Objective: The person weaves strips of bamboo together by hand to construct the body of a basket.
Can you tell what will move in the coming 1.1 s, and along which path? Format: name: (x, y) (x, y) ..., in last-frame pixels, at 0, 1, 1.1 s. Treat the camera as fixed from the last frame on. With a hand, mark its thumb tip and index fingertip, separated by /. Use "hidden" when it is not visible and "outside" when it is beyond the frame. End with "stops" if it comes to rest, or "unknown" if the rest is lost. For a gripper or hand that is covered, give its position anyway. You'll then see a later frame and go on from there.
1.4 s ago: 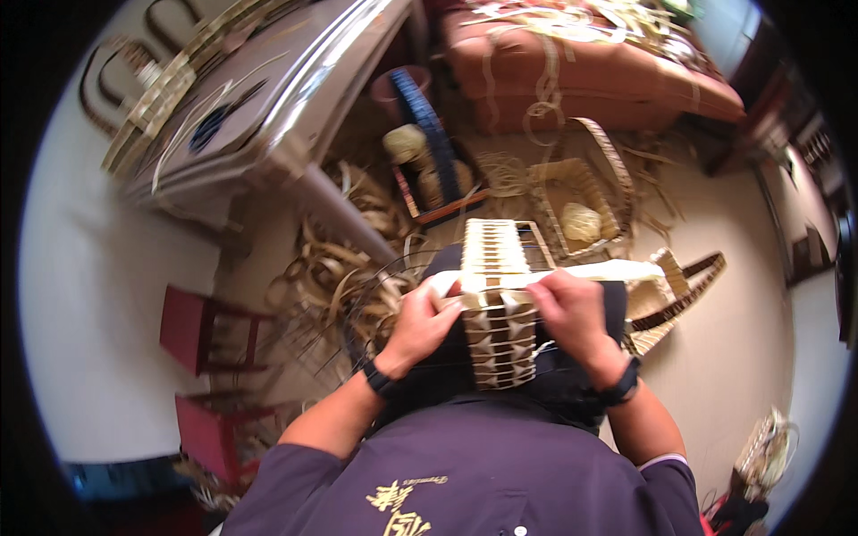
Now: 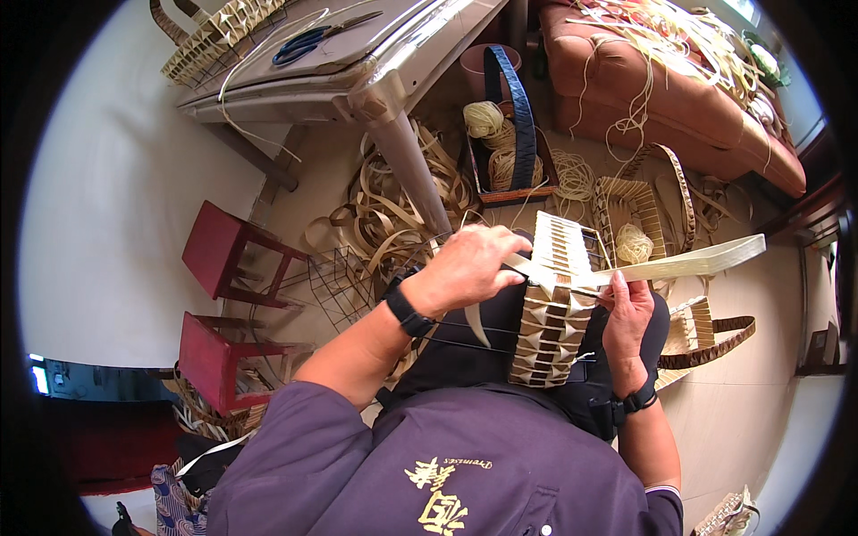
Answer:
left hand: (527, 292)/(537, 257) (556, 311)/(562, 304) (556, 310)/(561, 304)

